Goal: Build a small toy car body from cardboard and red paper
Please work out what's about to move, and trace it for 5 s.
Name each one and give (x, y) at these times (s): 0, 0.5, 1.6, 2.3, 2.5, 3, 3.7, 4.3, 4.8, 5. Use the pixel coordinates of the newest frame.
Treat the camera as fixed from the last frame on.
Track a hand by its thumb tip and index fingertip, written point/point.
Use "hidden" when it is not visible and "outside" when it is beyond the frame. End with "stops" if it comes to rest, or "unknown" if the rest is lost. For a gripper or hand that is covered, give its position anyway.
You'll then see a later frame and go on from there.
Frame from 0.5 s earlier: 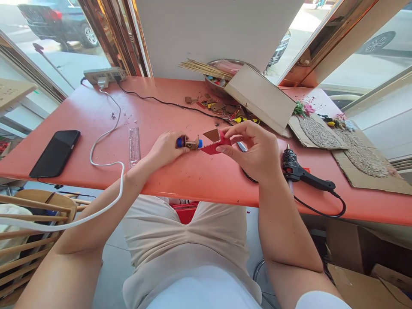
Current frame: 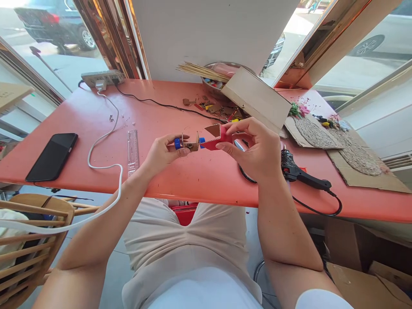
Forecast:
cardboard strip with one red side: (217, 137) (209, 152) (169, 164) stops
black hot glue gun: (295, 171) (295, 171) hidden (232, 126) (227, 129) (226, 131) (224, 134) (225, 136) stops
left hand: (195, 152)/(187, 141) (184, 147)/(179, 132) (178, 169)/(171, 157) (186, 172)/(176, 162) (185, 172)/(177, 162) (183, 170)/(174, 159) stops
right hand: (211, 142)/(223, 139) (201, 158)/(211, 159) unknown

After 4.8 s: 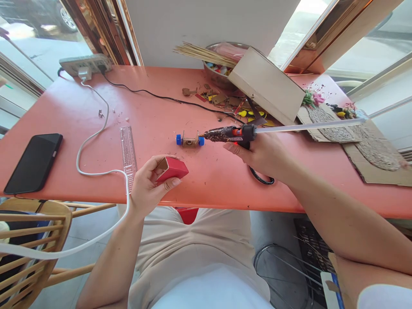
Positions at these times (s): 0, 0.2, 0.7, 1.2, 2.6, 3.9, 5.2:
black hot glue gun: (234, 135) (234, 136) (233, 140) (235, 130) (209, 128) (209, 138) (287, 156)
right hand: (215, 144)/(229, 150) (213, 144)/(228, 150) (213, 148)/(230, 154) (211, 140)/(218, 147) (199, 136)/(202, 135) (199, 146)/(210, 150) (282, 158)/(272, 148)

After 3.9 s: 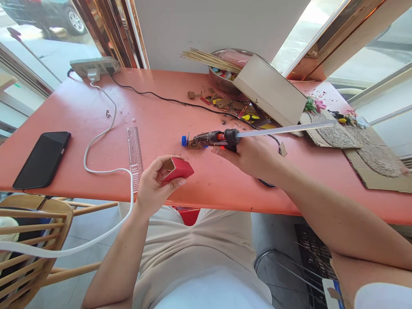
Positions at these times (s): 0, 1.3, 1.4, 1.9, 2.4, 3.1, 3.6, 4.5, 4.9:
cardboard strip with one red side: (176, 170) (185, 169) (189, 170) (222, 172) (210, 143) (202, 137) (197, 138) (195, 140) (194, 142)
black hot glue gun: (219, 139) (295, 160) (290, 158) stops
left hand: (191, 175)/(181, 160) (198, 175)/(189, 160) (203, 177)/(193, 159) (222, 184)/(213, 143) (200, 159)/(203, 153) (192, 152)/(196, 155) (187, 148)/(189, 151) (186, 151)/(184, 151) (177, 145)/(184, 139)
right hand: (204, 148)/(214, 151) (285, 162)/(275, 152) (284, 159)/(276, 147) (214, 177)/(198, 164) (202, 149)/(199, 135) (201, 142)/(186, 123) (195, 141)/(185, 128) (197, 141)/(186, 133) (198, 142)/(186, 133)

